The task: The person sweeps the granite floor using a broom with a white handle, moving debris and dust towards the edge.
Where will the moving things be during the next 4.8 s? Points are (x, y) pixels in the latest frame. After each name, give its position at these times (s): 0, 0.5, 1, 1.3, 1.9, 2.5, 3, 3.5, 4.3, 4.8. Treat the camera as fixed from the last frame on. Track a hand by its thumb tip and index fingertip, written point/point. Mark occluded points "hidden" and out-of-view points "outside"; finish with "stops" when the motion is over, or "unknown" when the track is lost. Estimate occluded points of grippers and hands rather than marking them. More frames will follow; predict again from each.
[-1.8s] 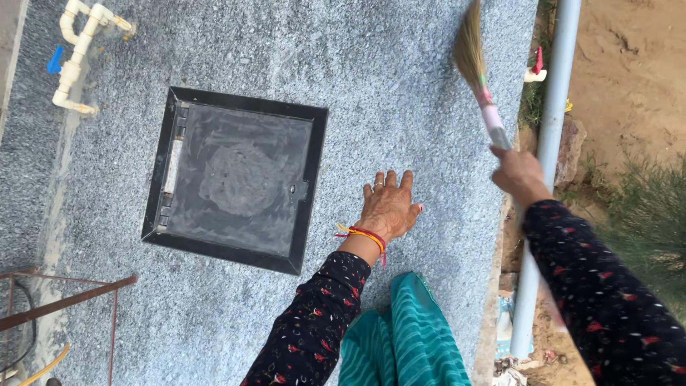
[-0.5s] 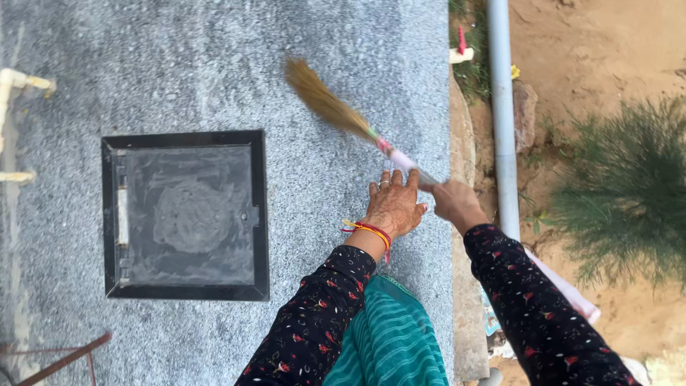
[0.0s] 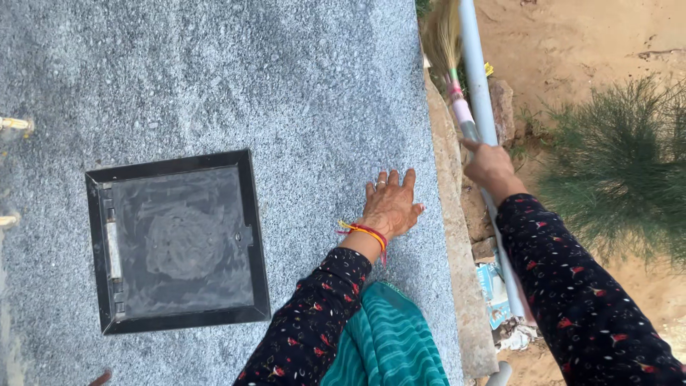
grass broom with pink and white handle: (462, 110) (340, 154) (346, 90) (253, 142) (288, 73) (292, 102) (250, 28) (247, 99) (176, 115) (187, 42)
left hand: (422, 207)/(409, 169) (363, 202)/(350, 168) (293, 198)/(277, 165) (267, 197)/(252, 166) (256, 173)/(236, 144) (267, 140)/(246, 118) (260, 123)/(237, 103) (225, 116)/(202, 98) (179, 133)/(157, 115) (165, 132)/(146, 115)
right hand: (479, 168)/(464, 140) (385, 188)/(371, 175) (368, 147)/(355, 118) (307, 172)/(283, 159) (321, 124)/(303, 100) (344, 116)/(322, 115) (295, 74)/(272, 52) (295, 104)/(270, 105) (224, 117)/(208, 120) (234, 76)/(211, 59)

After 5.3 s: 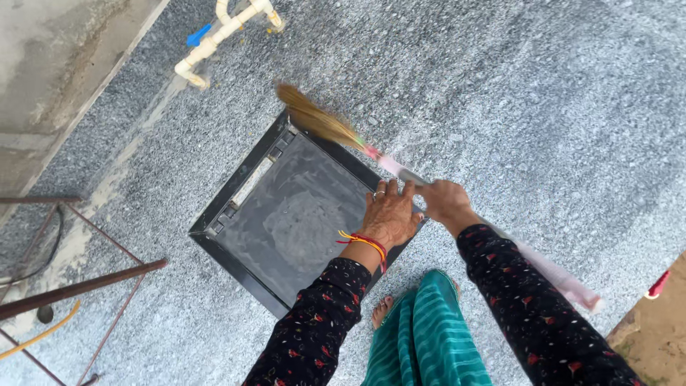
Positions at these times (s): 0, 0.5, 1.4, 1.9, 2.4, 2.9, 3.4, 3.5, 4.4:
grass broom with pink and white handle: (390, 165) (471, 105) (447, 107) (352, 120) (268, 186) (378, 119) (344, 134) (364, 146) (466, 146)
left hand: (420, 217)/(408, 181) (419, 197)/(404, 163) (424, 184)/(402, 156) (376, 201)/(350, 173) (306, 226)/(283, 201) (314, 216)/(294, 189) (368, 202)/(351, 172) (382, 200)/(366, 168) (511, 183)/(494, 147)
right hand: (433, 205)/(420, 188) (493, 159)/(477, 131) (481, 149)/(465, 130) (401, 158)/(375, 140) (314, 199)/(297, 198) (403, 153)/(389, 135) (396, 170)/(371, 153) (406, 175)/(382, 163) (520, 179)/(493, 166)

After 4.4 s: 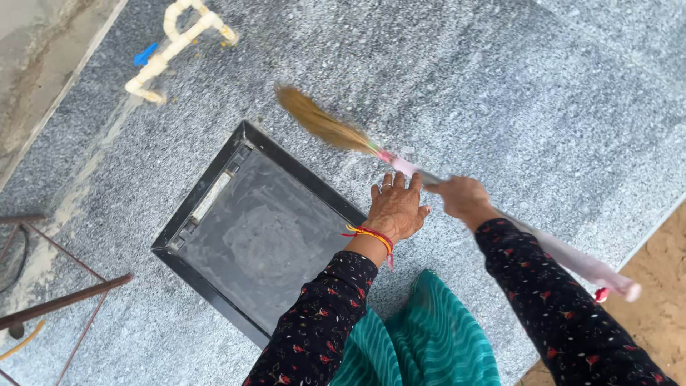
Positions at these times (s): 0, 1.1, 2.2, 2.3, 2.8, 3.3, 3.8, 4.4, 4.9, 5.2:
grass broom with pink and white handle: (403, 166) (484, 148) (446, 79) (470, 65) (418, 12) (484, 5) (391, 13) (386, 45) (391, 44) (380, 58)
left hand: (426, 211)/(414, 174) (481, 184)/(469, 148) (417, 113)/(408, 81) (414, 107)/(403, 74) (434, 75)/(420, 45) (460, 44)/(441, 18) (434, 45)/(416, 17) (418, 61)/(410, 42) (425, 65)/(419, 45) (418, 68)/(410, 45)
right hand: (452, 199)/(428, 185) (530, 189)/(500, 170) (489, 118)/(462, 99) (508, 109)/(484, 89) (460, 70)/(434, 44) (532, 43)/(502, 29) (443, 47)/(416, 34) (422, 73)/(419, 54) (423, 73)/(426, 59) (418, 71)/(421, 64)

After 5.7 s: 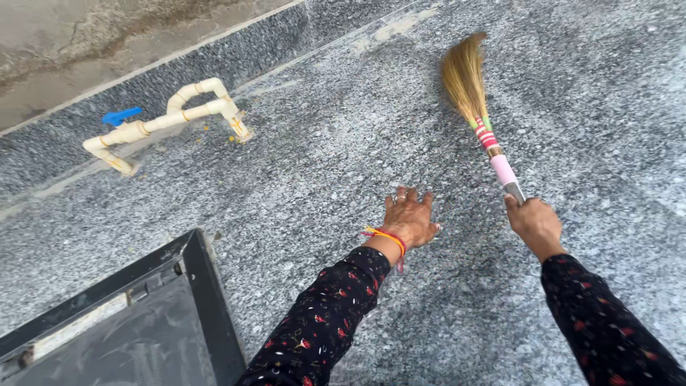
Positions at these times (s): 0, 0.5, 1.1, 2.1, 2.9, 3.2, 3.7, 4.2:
grass broom with pink and white handle: (503, 169) (367, 178) (524, 171) (605, 222) (664, 232) (555, 285) outside (575, 322)
left hand: (438, 228)/(427, 193) (393, 220)/(379, 187) (455, 252)/(454, 213) (507, 287)/(526, 245) (510, 295)/(527, 253) (508, 295)/(522, 251) (510, 301)/(528, 262) (534, 302)/(552, 264)
right hand: (506, 195)/(525, 214) (391, 197)/(405, 199) (533, 200)/(554, 222) (615, 259)/(634, 284) (671, 271)/(685, 299) (591, 325)/(611, 332) outside (613, 369)/(630, 381)

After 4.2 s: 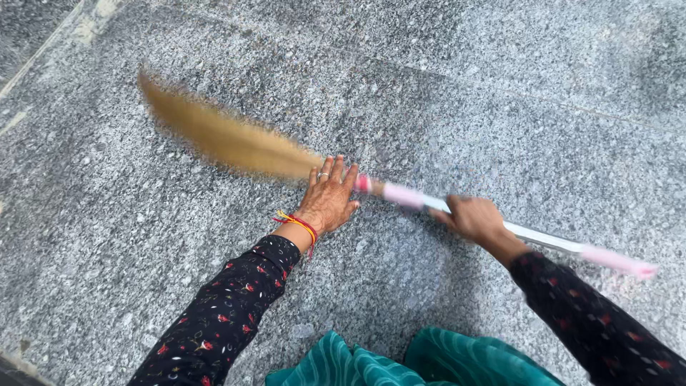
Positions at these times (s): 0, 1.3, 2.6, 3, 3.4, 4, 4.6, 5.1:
grass broom with pink and white handle: (402, 195) (486, 180) (404, 69) (385, 142) (445, 93) (376, 150) (355, 106) (382, 91)
left hand: (356, 203)/(354, 165) (383, 225)/(388, 173) (353, 175)/(358, 131) (351, 193)/(347, 151) (351, 206)/(346, 165) (349, 190)/(345, 148) (338, 186)/(336, 142) (316, 178)/(317, 131)
right hand: (434, 214)/(451, 213) (507, 208)/(531, 210) (418, 95)/(441, 115) (411, 158)/(430, 155) (455, 115)/(476, 136) (400, 167)/(422, 162) (372, 130)/(397, 140) (400, 116)/(429, 129)

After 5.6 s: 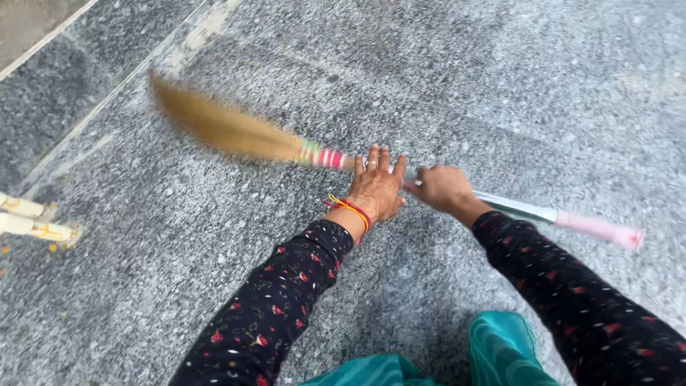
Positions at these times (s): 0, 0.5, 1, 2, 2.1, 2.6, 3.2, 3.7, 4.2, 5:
grass broom with pink and white handle: (382, 172) (427, 129) (322, 164) (411, 118) (401, 154) (457, 121) (450, 175) (473, 104) (477, 174) (510, 182)
left hand: (401, 201)/(402, 153) (365, 206)/(358, 164) (340, 193)/(328, 152) (364, 192)/(353, 154) (372, 196)/(363, 155) (395, 198)/(389, 156) (413, 193)/(407, 151) (418, 189)/(410, 148) (437, 189)/(434, 145) (474, 182)/(488, 140)
right hand: (404, 186)/(425, 183) (442, 146)/(469, 158) (348, 174)/(370, 169) (429, 140)/(452, 150) (427, 171)/(445, 169) (473, 141)/(492, 160) (476, 193)/(494, 195) (483, 127)/(496, 145) (503, 191)/(520, 196) (537, 202)/(557, 210)

